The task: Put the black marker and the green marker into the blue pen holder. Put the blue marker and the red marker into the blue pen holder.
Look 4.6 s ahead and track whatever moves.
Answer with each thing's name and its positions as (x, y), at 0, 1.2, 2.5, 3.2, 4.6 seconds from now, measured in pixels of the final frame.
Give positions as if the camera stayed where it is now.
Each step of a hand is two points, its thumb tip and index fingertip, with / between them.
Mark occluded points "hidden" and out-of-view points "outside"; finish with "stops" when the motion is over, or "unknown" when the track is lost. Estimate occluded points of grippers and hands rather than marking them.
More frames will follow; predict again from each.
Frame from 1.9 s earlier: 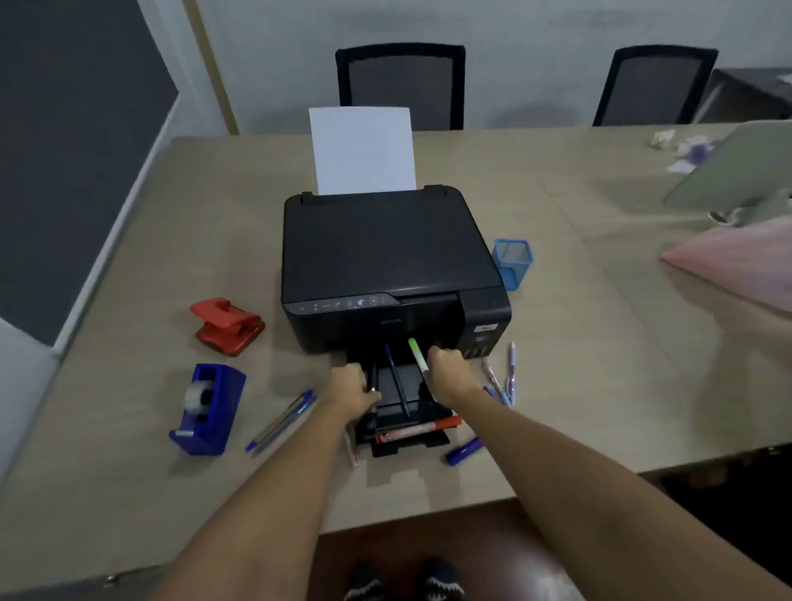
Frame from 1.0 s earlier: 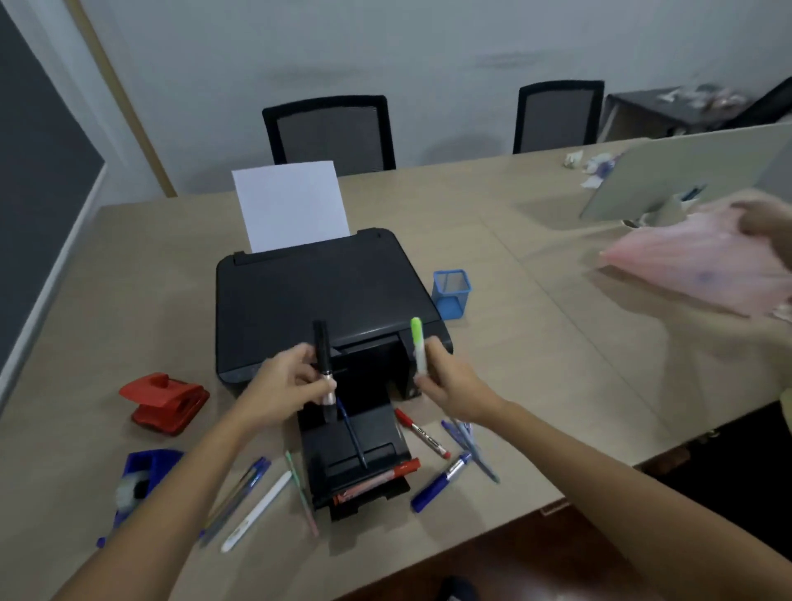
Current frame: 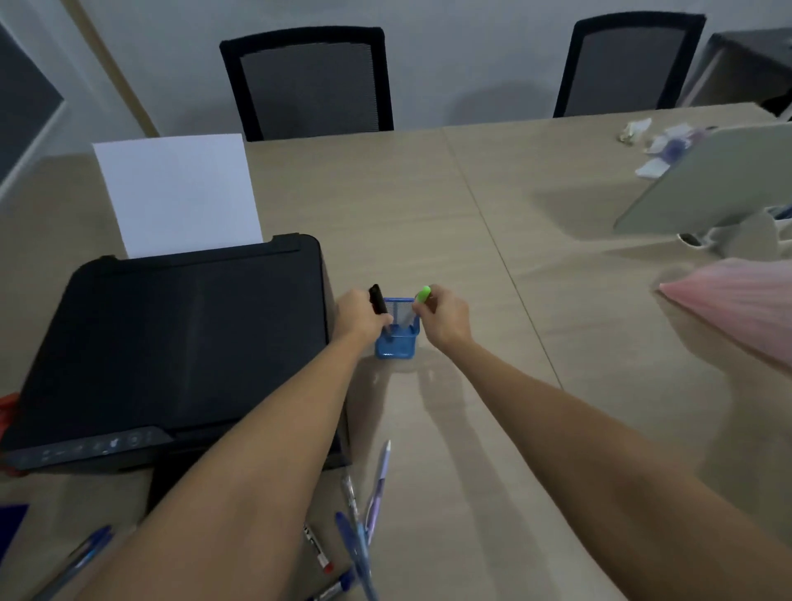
black marker: (380, 307) (359, 344) stops
thin dark blue pen: hidden (188, 557) (243, 557) (210, 446) (373, 305)
red marker with reddish barrel: outside outside outside (192, 489) (375, 298)
red-capped white marker: (317, 548) (317, 548) (304, 509) (378, 491) (418, 316)
left hand: (391, 318)/(375, 313) (161, 544)/(152, 545) outside/(201, 600) (182, 503)/(209, 509) (382, 306)/(383, 299)
right hand: (418, 302)/(421, 307) (383, 461)/(388, 456) (301, 524)/(318, 510) (378, 463)/(378, 472) (413, 321)/(417, 317)

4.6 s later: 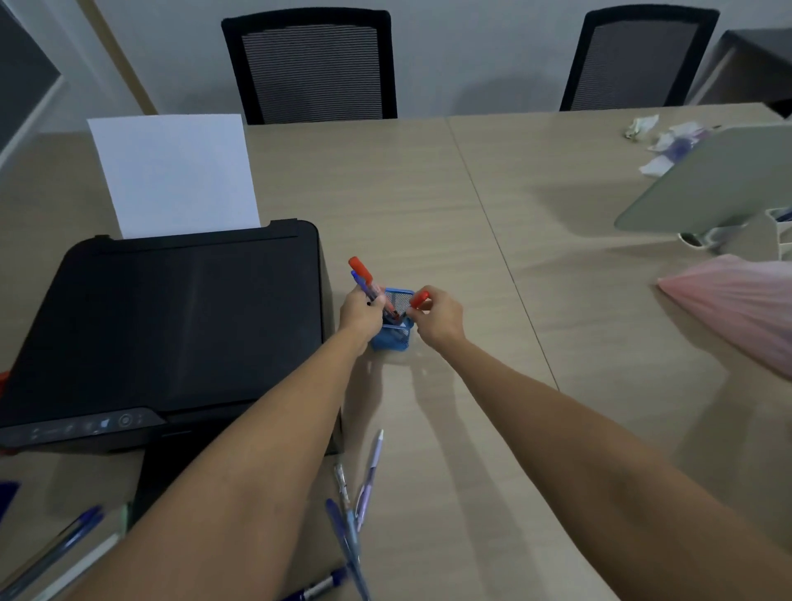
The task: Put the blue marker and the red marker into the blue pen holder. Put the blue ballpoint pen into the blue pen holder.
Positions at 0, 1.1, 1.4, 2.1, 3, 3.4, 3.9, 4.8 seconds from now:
red-capped white marker: (415, 306) (376, 298) (376, 298) (376, 298) (376, 298) (376, 298) (376, 298) hidden
thick blue marker: (316, 587) (316, 587) (316, 587) (316, 576) (324, 492) (339, 481) (358, 477) (370, 281)
blue ballpoint pen: (348, 549) (348, 549) (348, 549) (348, 549) (408, 465) (387, 444) (437, 391) (428, 288)
purple and white pen: (369, 480) (369, 480) (369, 480) (369, 480) (369, 480) (365, 480) (438, 426) (413, 296)
clear ballpoint pen: (345, 501) (345, 501) (345, 501) (345, 501) (345, 501) (346, 519) (356, 517) (375, 287)
left hand: (379, 295)/(381, 288) (326, 315)/(316, 278) (297, 556)/(306, 550) outside/(290, 596) (345, 512)/(329, 531) (342, 510)/(334, 512) (367, 501)/(373, 501) (381, 287)/(379, 278)
right hand: (410, 311)/(413, 308) (422, 351)/(420, 337) (394, 462)/(393, 452) (347, 529)/(346, 525) (408, 474)/(404, 496) (367, 467)/(386, 474) (429, 399)/(429, 415) (422, 291)/(427, 284)

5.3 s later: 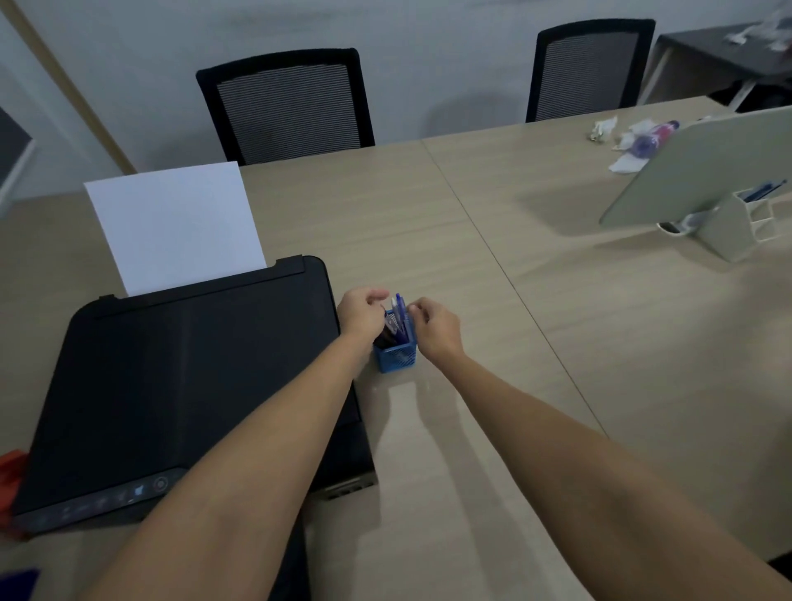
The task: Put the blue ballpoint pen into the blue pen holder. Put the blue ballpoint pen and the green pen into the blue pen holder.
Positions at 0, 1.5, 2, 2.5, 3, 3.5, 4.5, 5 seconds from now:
gold pen with blue cap: outside outside outside outside outside outside (315, 270) (383, 311)
blue ballpoint pen: outside outside outside outside outside outside (327, 284) (388, 310)
white pen: outside outside outside outside outside outside (418, 300) (415, 306)
thin green pen: outside outside outside (169, 600) outside outside (437, 278) (426, 296)
left hand: (368, 304)/(385, 295) outside outside outside outside outside (333, 288)/(346, 285) (390, 317)/(392, 319)
right hand: (416, 307)/(409, 319) (59, 586)/(46, 598) outside outside outside outside (407, 282)/(408, 303) (411, 303)/(410, 312)

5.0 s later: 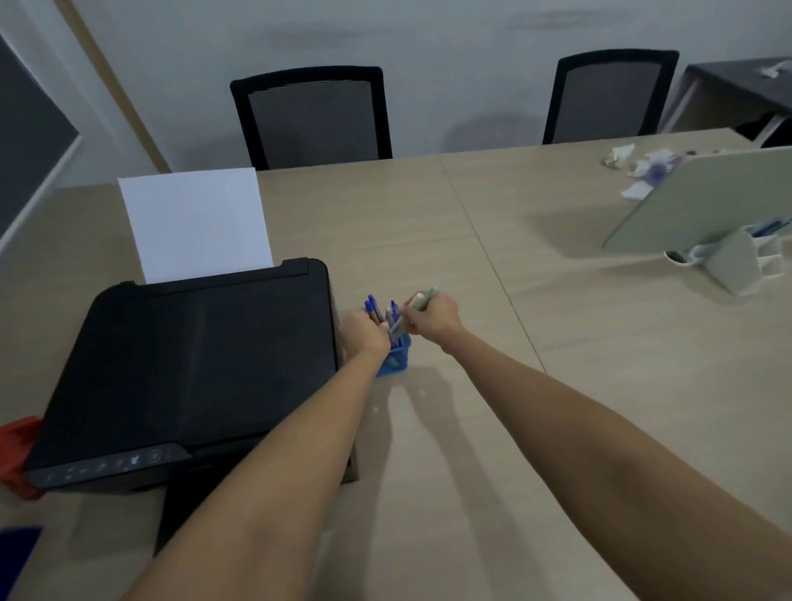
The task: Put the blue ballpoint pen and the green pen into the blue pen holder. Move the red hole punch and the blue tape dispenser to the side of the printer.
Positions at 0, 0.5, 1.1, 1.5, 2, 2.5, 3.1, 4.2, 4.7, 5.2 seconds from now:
thin green pen: (421, 305) (407, 329) hidden hidden hidden hidden hidden hidden hidden hidden
red hole punch: (17, 455) (17, 455) (17, 455) (17, 455) (17, 455) (17, 455) (12, 463) outside (235, 319) (436, 377)
blue tape dispenser: (15, 555) (15, 555) (15, 555) (15, 555) (15, 555) (15, 555) (15, 567) outside (158, 479) (410, 524)
left hand: (384, 322)/(385, 324) (391, 329)/(381, 316) (369, 318)/(373, 307) (366, 312)/(373, 295) (298, 240)/(306, 223) outside outside outside outside/(77, 525) (402, 598)/(397, 538)
right hand: (404, 311)/(403, 319) (397, 303)/(399, 316) (407, 324)/(404, 311) (398, 345)/(392, 322) (381, 256)/(378, 242) outside outside/(46, 443) outside (257, 277)/(242, 284) (453, 352)/(437, 345)

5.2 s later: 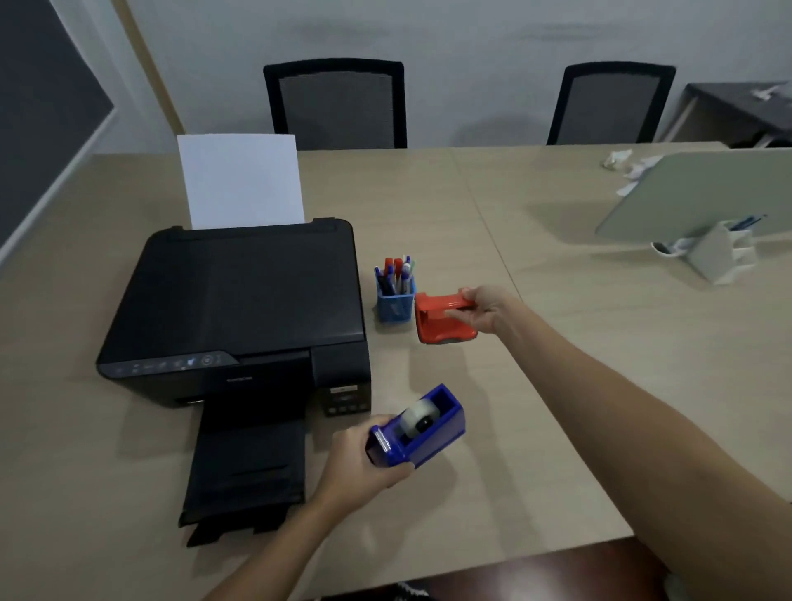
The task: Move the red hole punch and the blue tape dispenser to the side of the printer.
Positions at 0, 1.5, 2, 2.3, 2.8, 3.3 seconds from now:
red hole punch: (444, 317) (408, 343) (402, 337) stops
blue tape dispenser: (418, 429) (419, 441) (423, 421) (420, 386) (420, 375) (420, 375)
left hand: (413, 473)/(411, 423) (405, 457)/(400, 430) (407, 441)/(402, 406) (408, 405)/(384, 373) (397, 403)/(403, 395) (118, 375)/(145, 359)
right hand: (460, 297)/(447, 291) (413, 331)/(414, 323) (438, 339)/(444, 345) (448, 356)/(437, 374) (460, 334)/(452, 331) (360, 362)/(375, 342)

